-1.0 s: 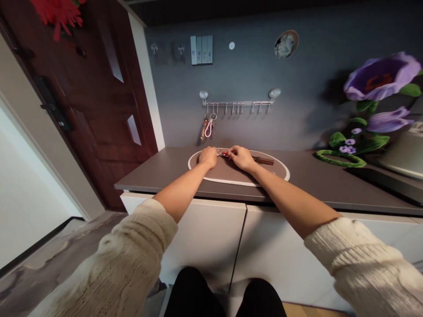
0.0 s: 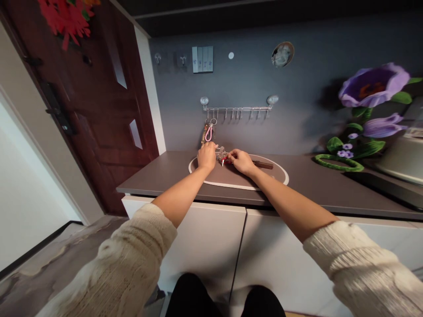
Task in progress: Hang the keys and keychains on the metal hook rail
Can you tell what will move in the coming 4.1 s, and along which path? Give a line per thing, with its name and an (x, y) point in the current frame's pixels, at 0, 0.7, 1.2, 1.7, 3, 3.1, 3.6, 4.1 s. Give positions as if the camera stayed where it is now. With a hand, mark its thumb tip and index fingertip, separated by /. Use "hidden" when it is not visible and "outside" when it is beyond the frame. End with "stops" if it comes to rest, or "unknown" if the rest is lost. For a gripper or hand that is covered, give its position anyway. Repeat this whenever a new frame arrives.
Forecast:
small bunch of silver keys: (220, 151) (224, 146) (224, 146) (228, 148) (227, 151) (227, 151) (230, 146) (221, 128)
left hand: (216, 145)/(215, 148) (218, 142)/(217, 145) (216, 141)/(215, 145) (221, 147)/(220, 153) (224, 146)/(225, 150) (225, 147)/(225, 151) (217, 146)/(218, 150) (208, 146)/(211, 151)
right hand: (229, 155)/(227, 158) (225, 153)/(225, 153) (232, 146)/(230, 148) (235, 144)/(233, 146) (229, 149)/(229, 151) (230, 148)/(230, 151) (234, 141)/(233, 144) (224, 122)/(224, 126)

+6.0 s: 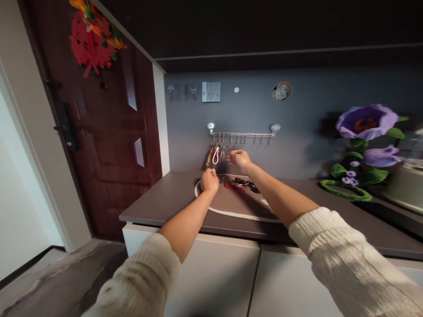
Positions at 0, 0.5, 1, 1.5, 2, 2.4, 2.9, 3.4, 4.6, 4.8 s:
silver key on a ring: hidden hidden hidden hidden (228, 177) (229, 174) (231, 174) (234, 172) (232, 147) (231, 147)
left hand: (213, 170)/(215, 174) (215, 177)/(215, 177) (221, 175)/(220, 176) (223, 177)/(223, 178) (226, 171)/(227, 172) (227, 169)/(229, 170) (229, 168)/(231, 169) (228, 167)/(230, 170) (224, 171)/(225, 175) (225, 171)/(225, 175)
right hand: (232, 154)/(231, 154) (237, 171)/(235, 172) (236, 177)/(233, 177) (234, 177)/(232, 177) (234, 175)/(232, 176) (233, 173)/(232, 173) (233, 171)/(233, 172) (235, 170)/(236, 172) (233, 142)/(233, 145) (233, 142)/(232, 145)

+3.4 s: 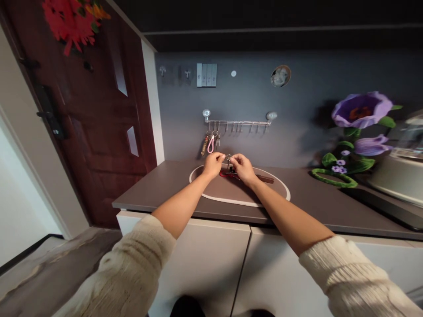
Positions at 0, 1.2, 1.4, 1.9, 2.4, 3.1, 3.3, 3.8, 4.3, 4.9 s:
silver key on a ring: (229, 160) (228, 135) (227, 136) (226, 139) stops
left hand: (223, 156)/(226, 158) (219, 160)/(220, 163) (220, 159)/(221, 163) (220, 160)/(220, 163) (219, 160)/(220, 163) (222, 160)/(223, 163) (225, 163)/(226, 165) (224, 174)/(223, 174) (221, 174)/(220, 175) (223, 166)/(224, 167)
right hand: (230, 158)/(231, 161) (229, 130)/(229, 134) (229, 130)/(228, 133) (229, 134)/(228, 136) (229, 136)/(228, 138) (233, 137)/(232, 138) (234, 140)/(233, 142) (238, 161)/(236, 162) (234, 170)/(231, 172) (234, 170)/(231, 169)

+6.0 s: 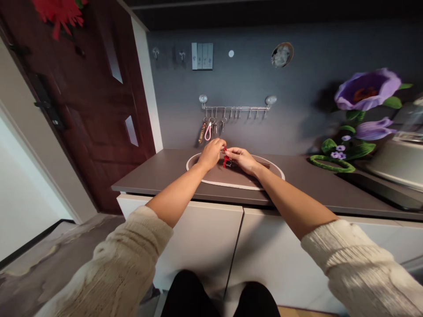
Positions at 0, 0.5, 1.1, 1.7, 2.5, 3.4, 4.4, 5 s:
keys with red strap: (226, 159) (227, 156) (236, 150) (238, 138) (235, 126) (234, 129) (231, 131) (229, 128)
left hand: (220, 147)/(226, 148) (222, 145)/(225, 144) (220, 147)/(221, 147) (224, 153)/(224, 156) (223, 152)/(223, 156) stops
right hand: (226, 153)/(224, 153) (227, 152)/(226, 153) (237, 144)/(235, 147) (237, 131)/(236, 133) (233, 119)/(233, 119) (234, 125)/(232, 125) (230, 128)/(230, 130) (232, 136)/(231, 134)

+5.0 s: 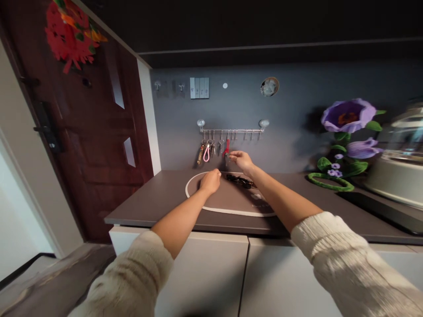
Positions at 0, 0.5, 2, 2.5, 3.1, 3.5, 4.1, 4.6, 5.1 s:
black-headed key: (231, 177) (232, 176) (225, 173) (224, 171) (224, 170) (222, 170) (222, 171) (223, 172) (232, 171)
left hand: (219, 173)/(220, 176) (218, 174)/(219, 176) (222, 174)/(224, 171) (221, 169)/(222, 168) (220, 167)/(221, 168) (218, 166)/(220, 169) (217, 165)/(219, 167) (218, 166)/(220, 168) (219, 169)/(220, 172)
right hand: (230, 157)/(229, 155) (230, 178)/(229, 174) (226, 172)/(224, 168) (224, 169)/(222, 167) (229, 164)/(226, 165) (225, 167)/(225, 167) (224, 168)/(224, 168) (224, 168)/(225, 170) (234, 164)/(233, 166)

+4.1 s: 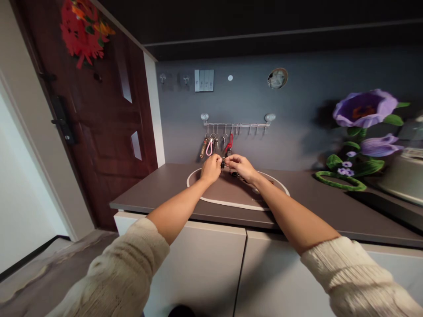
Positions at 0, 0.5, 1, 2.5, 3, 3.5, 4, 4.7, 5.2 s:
black-headed key: (223, 165) (224, 166) (233, 165) (238, 141) stops
dark keys with brown leather strap: hidden hidden hidden (246, 173) (246, 173) (246, 173) (246, 173) (246, 173) (235, 175)
left hand: (220, 159)/(221, 161) (221, 160)/(222, 162) (221, 163)/(222, 167) (223, 166)/(223, 171) (223, 167)/(223, 171) (224, 167)/(224, 171) stops
right hand: (226, 162)/(226, 162) (226, 162)/(227, 164) (236, 159)/(235, 161) (239, 135)/(238, 137) (240, 138)/(238, 140) (242, 143)/(241, 145) (240, 158)/(239, 159) (238, 172)/(235, 173) (238, 168)/(235, 170)

